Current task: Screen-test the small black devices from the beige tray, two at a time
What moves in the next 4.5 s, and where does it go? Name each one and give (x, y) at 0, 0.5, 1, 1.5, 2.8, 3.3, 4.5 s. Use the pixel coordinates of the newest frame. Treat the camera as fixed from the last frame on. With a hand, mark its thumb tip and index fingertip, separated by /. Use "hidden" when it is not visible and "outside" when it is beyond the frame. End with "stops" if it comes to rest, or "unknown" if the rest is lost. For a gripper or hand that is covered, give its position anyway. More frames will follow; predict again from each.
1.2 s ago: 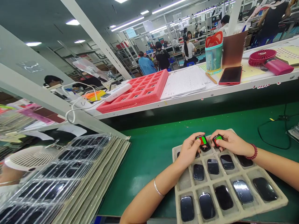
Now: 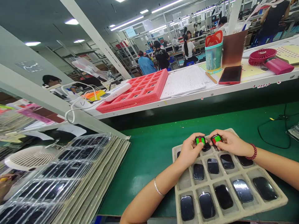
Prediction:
small black smartwatch body: (200, 141) (202, 143) (199, 139) (199, 139) (192, 130) (202, 138) (203, 141)
small black smartwatch body: (216, 140) (219, 141) (215, 137) (215, 139) (220, 124) (216, 136) (217, 140)
left hand: (205, 143)/(205, 136) (205, 140)/(206, 140) (203, 143)/(204, 135) (204, 143)/(203, 136) (188, 127)/(199, 130) (206, 144)/(204, 133) (208, 146)/(206, 136)
right hand: (215, 145)/(209, 139) (215, 142)/(212, 143) (216, 140)/(208, 133) (215, 144)/(208, 136) (224, 121)/(213, 128) (215, 144)/(209, 133) (215, 144)/(210, 140)

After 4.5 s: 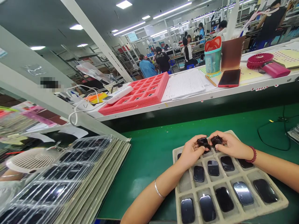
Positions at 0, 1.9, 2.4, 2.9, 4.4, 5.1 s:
small black smartwatch body: (203, 142) outside (196, 138) (196, 141) (182, 154) (195, 139)
small black smartwatch body: (217, 141) (217, 143) (234, 175) (235, 206) hidden (210, 138)
right hand: (215, 146)/(210, 142) (215, 143)/(208, 138) (245, 174)/(216, 160) (242, 192)/(207, 178) unknown

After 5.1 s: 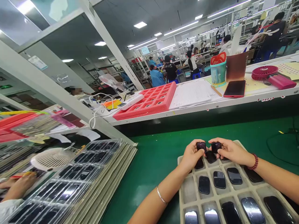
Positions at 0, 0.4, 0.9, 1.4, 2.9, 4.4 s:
small black smartwatch body: (201, 147) (202, 143) (205, 148) (206, 149) (192, 177) (189, 187)
small black smartwatch body: (216, 147) (214, 144) (215, 148) (215, 148) (239, 149) hidden
small black smartwatch body: (204, 185) (204, 185) (204, 185) (204, 185) (204, 185) (202, 142)
small black smartwatch body: (220, 180) (220, 180) (220, 180) (220, 180) (220, 180) (215, 140)
left hand: (206, 150)/(205, 143) (205, 147)/(204, 138) (208, 153)/(206, 139) (208, 154)/(207, 141) (194, 171)/(196, 170) (202, 142)/(203, 134)
right hand: (217, 152)/(208, 142) (217, 149)/(209, 137) (216, 151)/(209, 142) (216, 152)/(210, 144) (235, 145)/(233, 144) (218, 141)/(211, 133)

